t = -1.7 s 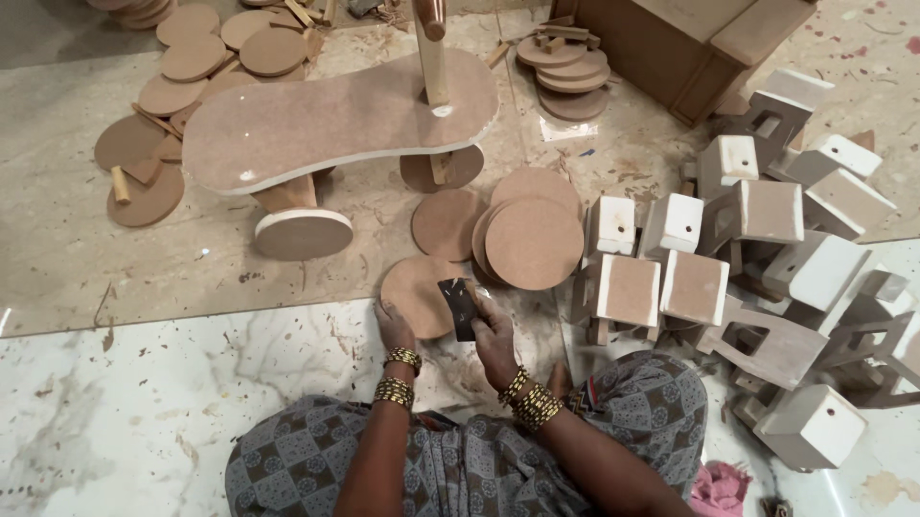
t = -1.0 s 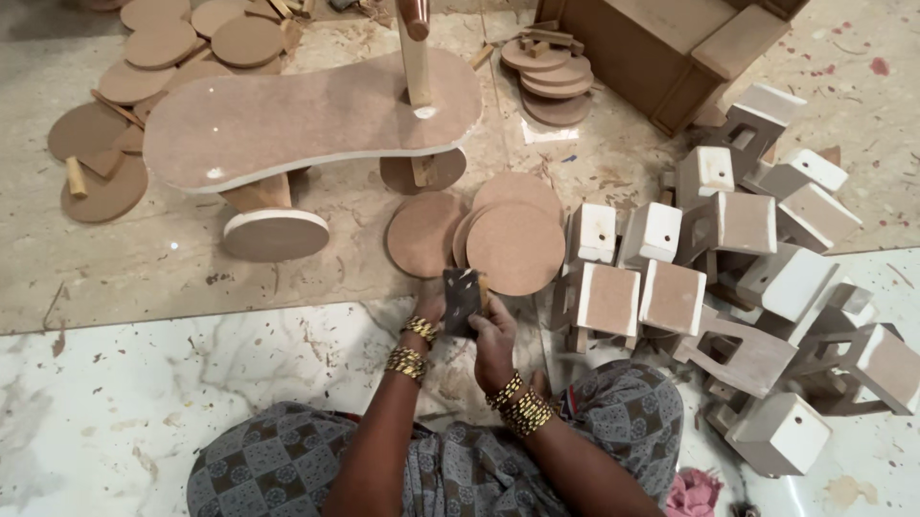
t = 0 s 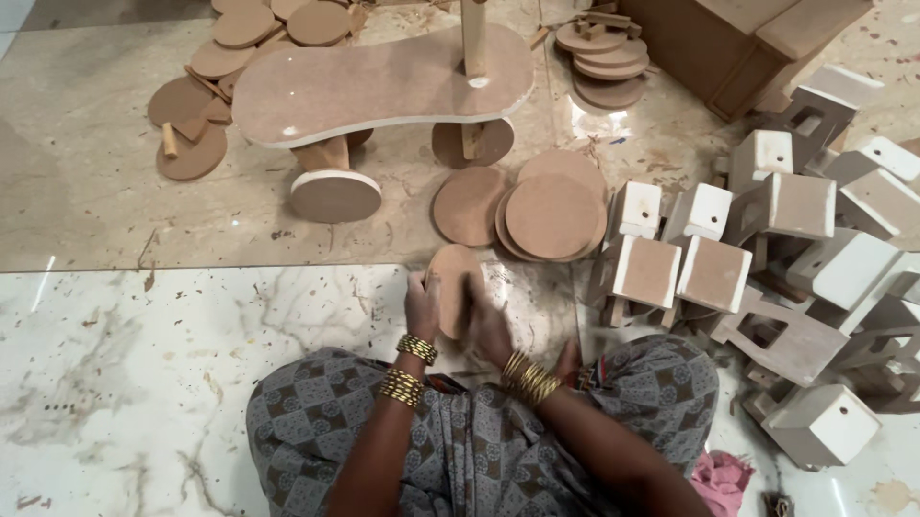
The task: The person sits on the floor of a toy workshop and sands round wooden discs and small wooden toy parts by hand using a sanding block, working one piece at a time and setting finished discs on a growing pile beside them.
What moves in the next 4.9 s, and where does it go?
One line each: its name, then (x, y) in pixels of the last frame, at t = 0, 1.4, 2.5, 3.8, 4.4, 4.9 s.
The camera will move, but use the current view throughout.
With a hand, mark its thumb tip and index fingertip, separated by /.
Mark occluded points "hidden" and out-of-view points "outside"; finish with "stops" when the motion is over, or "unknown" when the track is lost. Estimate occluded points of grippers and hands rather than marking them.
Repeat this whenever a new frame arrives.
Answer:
black sanding block: (473, 294) (470, 272) (465, 279) (503, 302) (500, 294) (498, 288)
round wooden disc: (454, 290) (464, 299) (473, 285) (463, 199) stops
round wooden disc: (542, 221) (542, 221) (542, 221) (542, 221) (559, 202) (534, 220)
left hand: (436, 267)/(429, 272) (436, 278)/(446, 289) (452, 300)/(444, 273) (486, 241)/(487, 250) (540, 217)/(542, 224) (493, 226)/(497, 227)
right hand: (475, 298)/(474, 272) (471, 306)/(465, 263) (462, 315)/(459, 279) (503, 302)/(506, 303) (509, 278)/(517, 269) (509, 293)/(507, 286)

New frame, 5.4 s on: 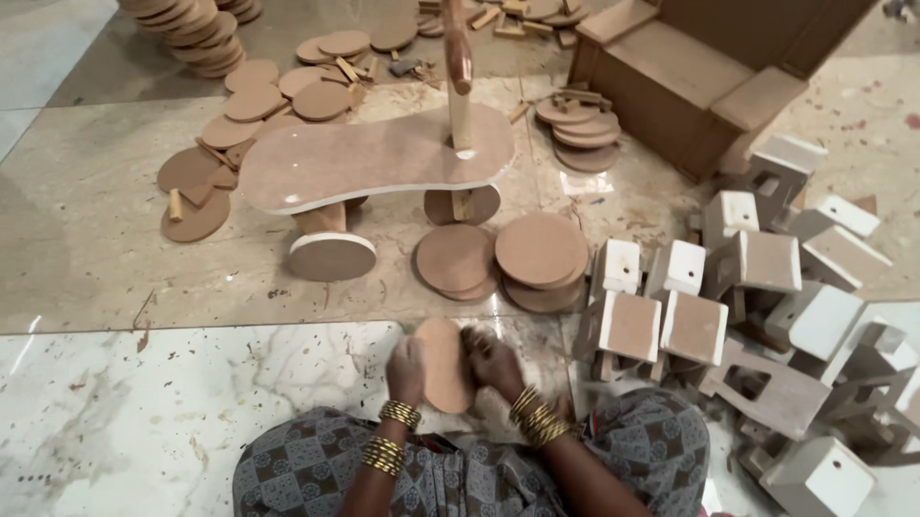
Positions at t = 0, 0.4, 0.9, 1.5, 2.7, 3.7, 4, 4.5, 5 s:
black sanding block: (470, 346) (466, 345) (478, 321) (474, 323) (472, 333) (496, 341) (502, 332) (512, 318) (497, 333)
round wooden disc: (440, 365) (444, 364) (459, 364) (464, 360) (459, 364) (465, 260) stops
round wooden disc: (539, 247) (539, 247) (539, 247) (539, 247) (539, 247) (539, 247) (539, 234) (473, 279) (433, 374)
left hand: (414, 336)/(419, 342) (427, 330)/(436, 322) (460, 352)/(461, 348) (468, 362)/(461, 344) (461, 369)/(453, 363) (478, 271)/(496, 292) (516, 267)/(514, 280) (425, 284)/(423, 285) (428, 317)/(444, 309)
right hand: (468, 349)/(470, 341) (459, 368)/(455, 338) (465, 346)/(472, 317) (480, 327)/(463, 325) (482, 325)/(464, 329) (504, 329)/(492, 326) (506, 331)/(500, 324) (514, 321)/(525, 299) (453, 364)/(453, 333)

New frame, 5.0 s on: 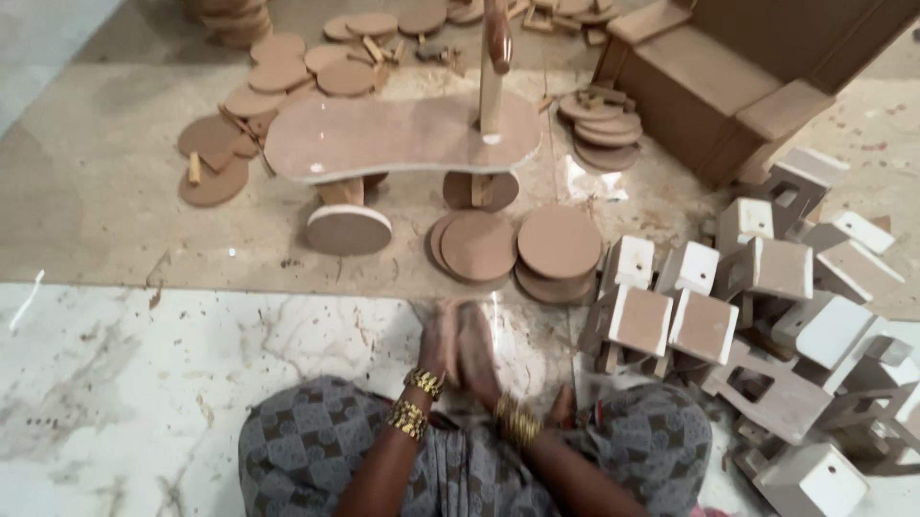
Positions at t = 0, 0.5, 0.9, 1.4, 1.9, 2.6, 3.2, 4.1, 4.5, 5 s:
black sanding block: (503, 322) (486, 336) (471, 348) (456, 334) (516, 300) (455, 310) (508, 315) (566, 303) (562, 297) (556, 301)
round wooden disc: (453, 342) (473, 331) (479, 344) (472, 338) (486, 327) (475, 329) (464, 292) (480, 237) stops
round wooden disc: (559, 240) (559, 240) (559, 240) (559, 240) (559, 240) (559, 240) (559, 240) (556, 243) (505, 285) (474, 313)
left hand: (437, 300)/(452, 294) (439, 308)/(451, 304) (441, 305)/(455, 299) (442, 300)/(457, 291) (467, 321)/(454, 321) (443, 313)/(451, 302) (419, 298)/(417, 287) (538, 264)/(535, 273) (480, 307)/(476, 303) (450, 327)/(444, 323)
right hand: (458, 348)/(460, 318) (462, 332)/(456, 311) (460, 363)/(468, 329) (450, 367)/(461, 329) (520, 301)/(517, 286) (466, 337)/(464, 310) (520, 309)/(514, 296) (558, 315)/(571, 303) (562, 303)/(566, 296) (562, 305)/(568, 297)

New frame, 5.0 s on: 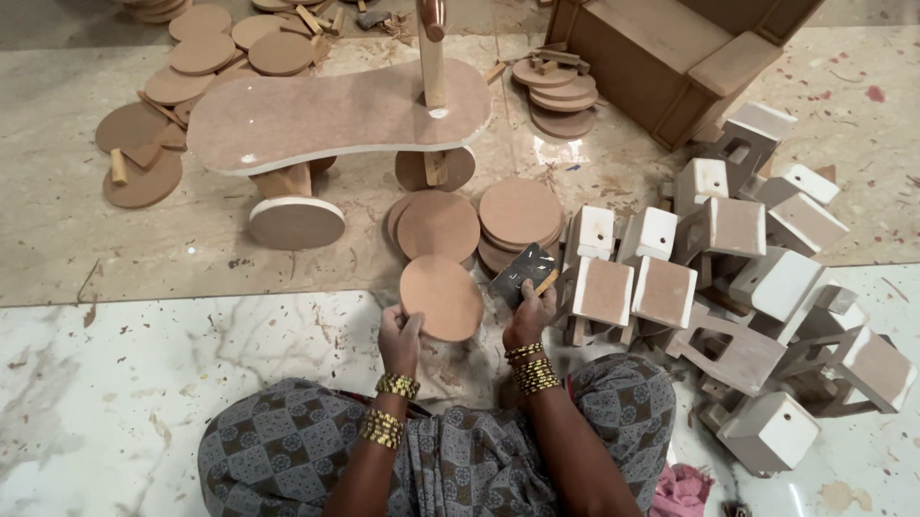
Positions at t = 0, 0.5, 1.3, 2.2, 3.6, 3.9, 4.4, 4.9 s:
black sanding block: (523, 276) (461, 292) (430, 288) (478, 299) (469, 308) (476, 297) (488, 279) (489, 286)
round wooden disc: (440, 297) (430, 320) (432, 326) (459, 322) (439, 342) (439, 317) (421, 276) (426, 223)
left hand: (419, 312)/(412, 308) (410, 298)/(405, 296) (418, 301)/(423, 288) (457, 325)/(453, 300) (440, 337)/(425, 337) (445, 330)/(433, 325) (392, 275)/(399, 267) (442, 262)/(454, 261)
right hand: (529, 279)/(534, 270) (470, 301)/(472, 278) (440, 312)/(438, 271) (475, 313)/(468, 289) (474, 314)/(454, 287) (471, 310)/(451, 279) (489, 290)/(492, 269) (489, 298)/(495, 279)

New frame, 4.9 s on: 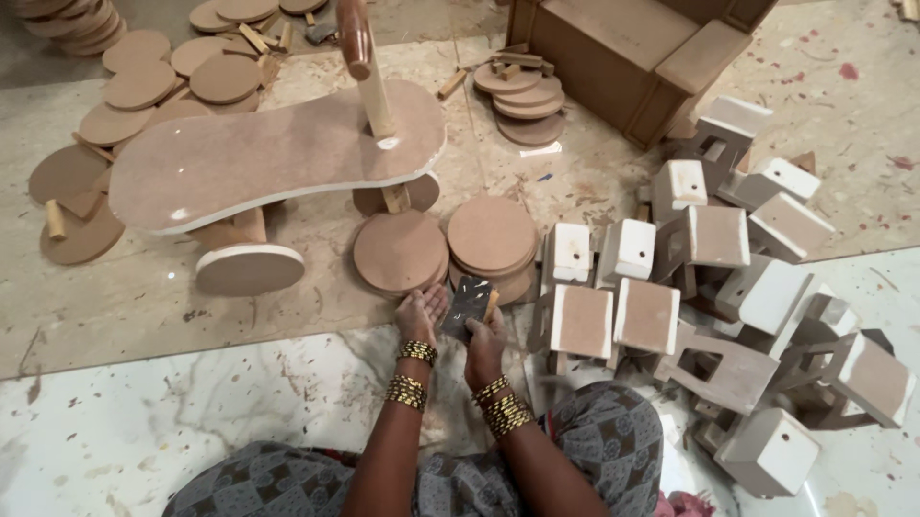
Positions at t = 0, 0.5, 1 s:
black sanding block: (469, 306) (500, 300) (502, 301)
round wooden disc: (490, 233) (492, 229) (488, 264)
left hand: (418, 285)/(431, 281) (475, 252)/(468, 278) (469, 289)/(439, 274)
right hand: (470, 319)/(474, 298) (494, 313)/(500, 301) (502, 312)/(514, 291)

